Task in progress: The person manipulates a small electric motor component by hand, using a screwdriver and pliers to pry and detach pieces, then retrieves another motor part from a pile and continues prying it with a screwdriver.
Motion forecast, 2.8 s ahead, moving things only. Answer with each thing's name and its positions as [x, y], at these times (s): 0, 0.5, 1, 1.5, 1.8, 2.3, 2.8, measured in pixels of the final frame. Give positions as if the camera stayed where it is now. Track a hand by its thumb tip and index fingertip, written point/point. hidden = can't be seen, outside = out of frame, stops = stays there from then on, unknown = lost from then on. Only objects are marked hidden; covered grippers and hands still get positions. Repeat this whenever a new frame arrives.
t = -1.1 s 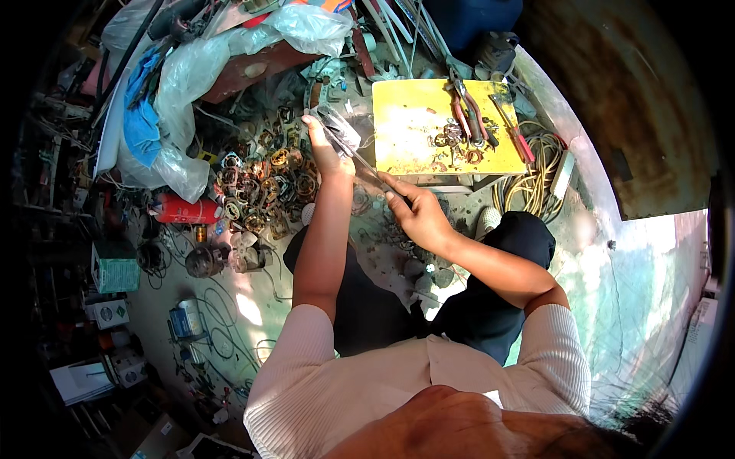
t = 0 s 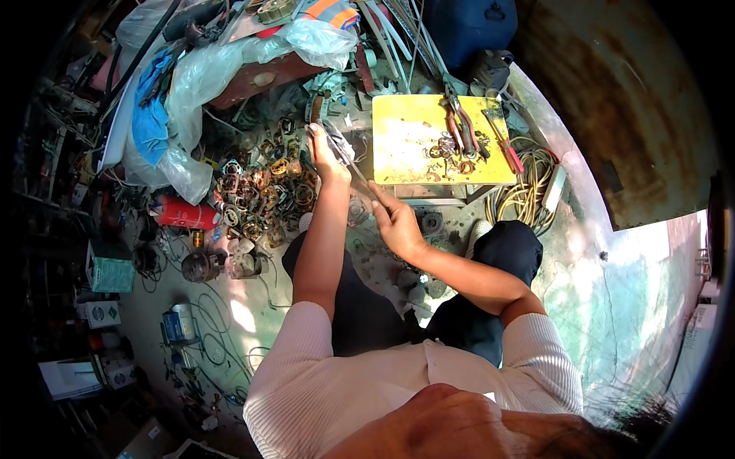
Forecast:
dark-handled screwdriver: [361, 179] [366, 174] [367, 175] [384, 175] [388, 178] [388, 177] [389, 157]
left hand: [311, 126]/[320, 122] [299, 124]/[329, 114] [284, 130]/[322, 114] [280, 130]/[320, 115] [286, 128]/[325, 114] [286, 131]/[324, 118] [283, 141]/[319, 122]
right hand: [374, 205]/[371, 186] [385, 198]/[376, 181] [391, 195]/[378, 178] [406, 195]/[392, 178] [407, 196]/[392, 179] [403, 194]/[393, 177] [405, 176]/[397, 158]

